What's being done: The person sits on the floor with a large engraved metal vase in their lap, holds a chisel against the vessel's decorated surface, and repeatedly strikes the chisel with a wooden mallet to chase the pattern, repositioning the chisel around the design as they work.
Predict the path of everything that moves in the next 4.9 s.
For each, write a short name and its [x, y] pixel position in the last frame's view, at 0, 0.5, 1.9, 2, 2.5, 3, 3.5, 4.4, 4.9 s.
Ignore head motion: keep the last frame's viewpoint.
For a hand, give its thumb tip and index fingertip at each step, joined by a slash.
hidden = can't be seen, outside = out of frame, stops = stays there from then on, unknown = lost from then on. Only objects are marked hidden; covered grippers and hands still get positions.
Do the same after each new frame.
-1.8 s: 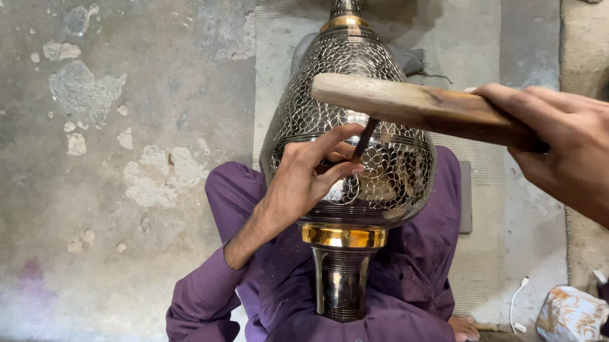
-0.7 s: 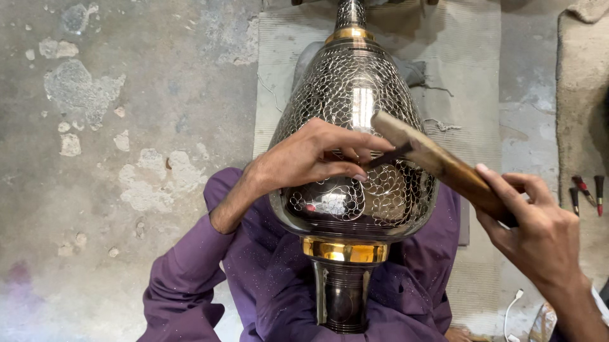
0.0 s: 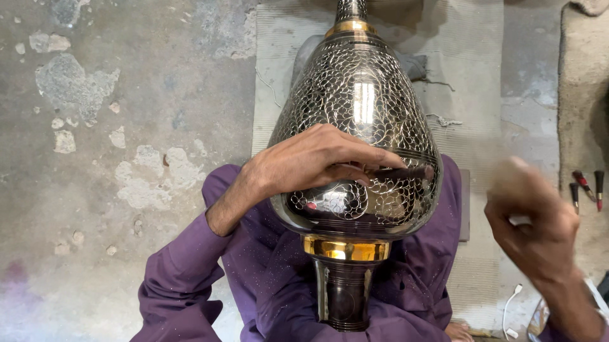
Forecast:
wooden mallet stick: [521, 190] [454, 128] [371, 24] [381, 82] [440, 105] [474, 156] [467, 166] [568, 200] [564, 90]
dark metal chisel: [400, 173] [388, 148] [332, 128] [337, 127] [371, 135] [389, 160] [400, 151] [407, 177] [385, 139]
left hand: [366, 183]/[403, 163] [366, 169]/[387, 135] [344, 156]/[332, 125] [346, 158]/[333, 125] [358, 169]/[366, 129] [361, 180]/[390, 150] [370, 172]/[399, 139] [371, 184]/[403, 170] [366, 164]/[382, 132]
right hand: [493, 200]/[517, 161] [506, 178]/[500, 121] [453, 81]/[415, 4] [484, 93]/[431, 52] [516, 141]/[490, 83] [495, 189]/[515, 153] [485, 208]/[502, 169] [494, 203]/[528, 177] [502, 164]/[529, 122]

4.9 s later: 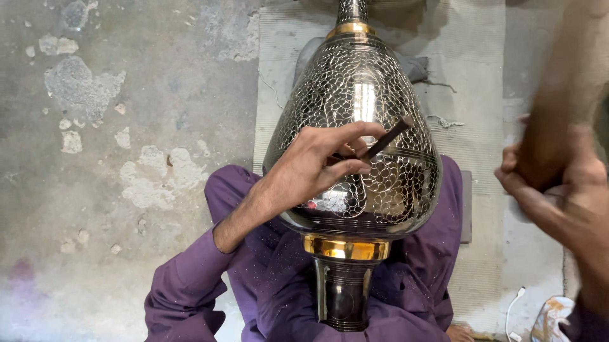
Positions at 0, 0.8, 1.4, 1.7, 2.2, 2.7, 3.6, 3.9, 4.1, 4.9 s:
wooden mallet stick: [564, 90] [532, 74] [460, 144] [501, 164] [463, 121] [473, 47] [510, 91] [570, 133] [568, 197] [566, 218]
dark metal chisel: [385, 140] [369, 131] [392, 158] [402, 165] [355, 118] [351, 121] [384, 136] [399, 155] [405, 166] [411, 181]
left hand: [366, 165]/[382, 133] [363, 166]/[368, 128] [372, 176]/[395, 145] [373, 184]/[402, 156] [358, 155]/[352, 114] [357, 155]/[350, 117] [367, 166]/[384, 130] [374, 176]/[402, 143] [368, 179]/[403, 151] [376, 185]/[418, 173]
right hand: [503, 165]/[529, 123] [512, 142]/[543, 88] [515, 182]/[509, 132] [507, 195]/[526, 159] [495, 169]/[498, 116] [500, 99]/[475, 30] [504, 156]/[513, 92] [501, 180]/[513, 164] [513, 192]/[542, 169] [495, 214]/[522, 190]

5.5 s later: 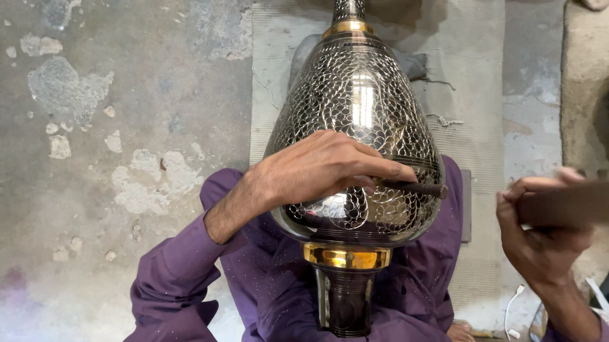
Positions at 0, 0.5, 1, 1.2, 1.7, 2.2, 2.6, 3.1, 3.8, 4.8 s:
wooden mallet stick: [571, 206] [571, 149] [524, 64] [448, 73] [452, 78] [463, 70] [423, 33] [387, 58] [487, 39] [457, 124]
dark metal chisel: [413, 188] [399, 157] [379, 139] [378, 139] [370, 140] [345, 118] [340, 117] [341, 118] [367, 125] [390, 145]
left hand: [371, 185]/[412, 175] [368, 181]/[396, 146] [358, 166]/[373, 133] [357, 166]/[372, 136] [355, 171]/[366, 135] [351, 152]/[340, 111] [349, 150]/[338, 111] [348, 150]/[339, 115] [361, 162]/[365, 121] [367, 173]/[391, 135]
right hand: [506, 194]/[528, 176] [507, 171]/[523, 153] [496, 141]/[514, 81] [507, 138]/[506, 81] [511, 139]/[500, 81] [517, 131]/[517, 73] [500, 76]/[488, 10] [482, 69]/[434, 28] [500, 99]/[513, 30] [517, 168]/[510, 119]

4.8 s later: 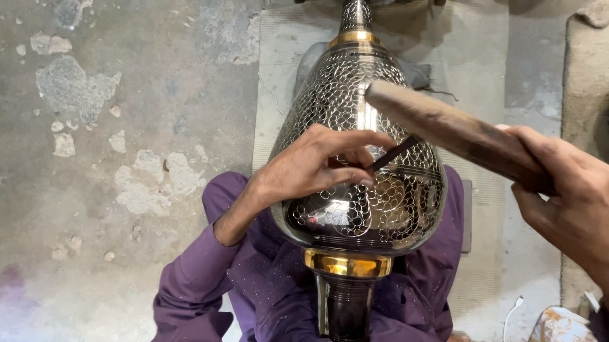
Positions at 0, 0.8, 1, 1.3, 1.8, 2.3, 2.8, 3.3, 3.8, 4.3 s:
wooden mallet stick: [459, 135] [497, 189] [469, 189] [511, 138] [478, 61] [485, 48] [470, 43] [442, 50] [430, 94] [444, 108]
dark metal chisel: [393, 154] [406, 181] [391, 182] [403, 162] [376, 137] [359, 133] [357, 133] [363, 122] [370, 129] [387, 136]
left hand: [369, 181]/[393, 145] [375, 188]/[415, 174] [373, 184]/[407, 175] [372, 181]/[405, 151] [362, 161]/[374, 129] [357, 167]/[359, 129] [354, 169]/[353, 131] [360, 158]/[361, 117] [361, 161]/[365, 122] [367, 168]/[382, 127]
right hand: [517, 181]/[511, 132] [519, 199]/[544, 182] [510, 194]/[519, 167] [519, 182]/[544, 147] [529, 138]/[540, 78] [501, 109]/[518, 22] [497, 119]/[485, 73] [514, 105]/[501, 36] [512, 135]/[481, 77] [507, 161]/[498, 109]

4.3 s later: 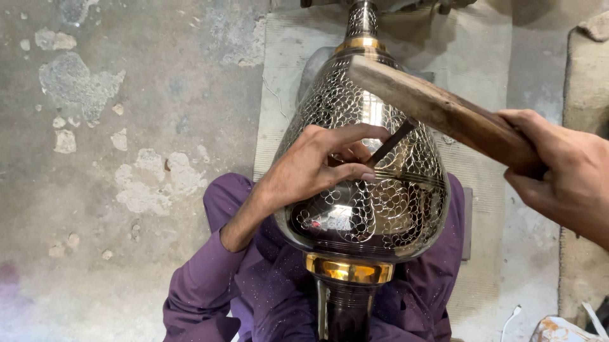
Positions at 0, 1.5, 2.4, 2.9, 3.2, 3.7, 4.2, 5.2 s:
wooden mallet stick: [447, 116] [580, 181] [525, 38] [490, 38] [456, 58] [437, 32] [481, 27] [476, 67]
dark metal chisel: [391, 143] [409, 168] [357, 125] [348, 129] [343, 120] [345, 121] [373, 124] [327, 122]
left hand: [370, 174]/[386, 133] [374, 180]/[411, 160] [362, 162]/[357, 121] [358, 166]/[347, 126] [355, 155]/[341, 116] [357, 156]/[343, 116] [359, 157]/[368, 115] [339, 143]/[332, 115]
right hand: [509, 171]/[501, 119] [514, 184]/[540, 166] [505, 92]/[507, 55] [511, 84]/[489, 26] [539, 84]/[492, 38] [503, 60]/[474, 17] [536, 85]/[516, 23] [539, 114]/[531, 57]

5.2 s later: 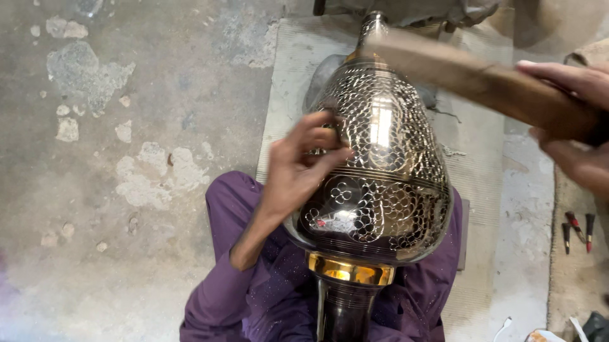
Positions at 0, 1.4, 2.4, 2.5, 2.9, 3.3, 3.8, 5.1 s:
wooden mallet stick: [481, 84] [509, 205] [377, 100] [361, 112] [344, 94] [351, 107] [431, 98] [431, 163]
dark metal chisel: [335, 126] [328, 152] [340, 159] [339, 159] [340, 161] [345, 160] [376, 158] [356, 158]
left hand: [345, 147]/[340, 120] [342, 177]/[329, 141] [359, 180]/[341, 152] [358, 181]/[340, 153] [360, 185]/[340, 155] [361, 184]/[347, 156] [369, 183]/[377, 153] [365, 186]/[358, 152]
right hand: [538, 131]/[533, 77] [455, 235]/[464, 232] [458, 160]/[484, 130] [470, 136]/[492, 116] [468, 133]/[467, 107] [467, 127]/[473, 107] [496, 159]/[511, 140] [486, 205]/[474, 161]

